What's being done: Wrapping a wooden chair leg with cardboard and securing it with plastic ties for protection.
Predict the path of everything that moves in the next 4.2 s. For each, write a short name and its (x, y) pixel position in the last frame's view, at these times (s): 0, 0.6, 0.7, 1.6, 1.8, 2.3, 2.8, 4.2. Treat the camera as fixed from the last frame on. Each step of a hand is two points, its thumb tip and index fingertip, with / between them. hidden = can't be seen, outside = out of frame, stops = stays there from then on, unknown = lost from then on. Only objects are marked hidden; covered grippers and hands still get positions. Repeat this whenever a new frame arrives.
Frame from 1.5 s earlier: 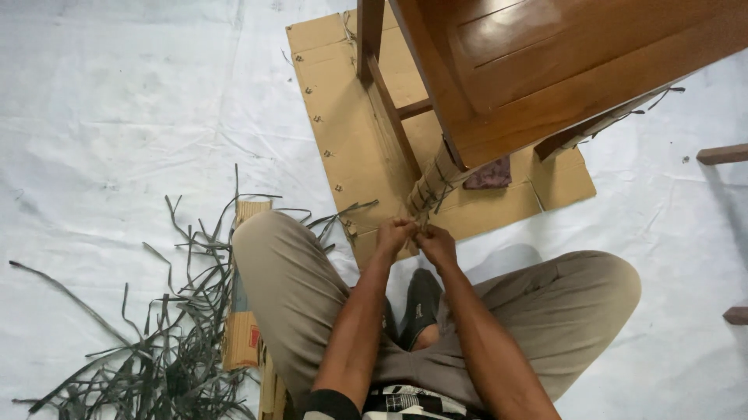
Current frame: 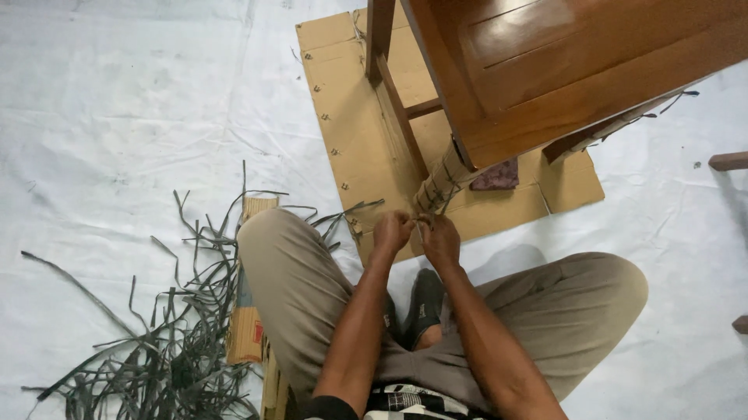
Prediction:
left hand: (412, 225)/(409, 222) (418, 209)/(414, 214) (421, 212)/(414, 213) (420, 214)/(417, 217) (421, 214)/(418, 216) (418, 220)/(415, 216) stops
right hand: (420, 223)/(422, 218) (423, 220)/(426, 219) (423, 219)/(427, 219) (424, 217)/(428, 217) (423, 220)/(423, 218) (424, 222)/(422, 219) (423, 221)/(424, 219) (435, 223)/(438, 219)

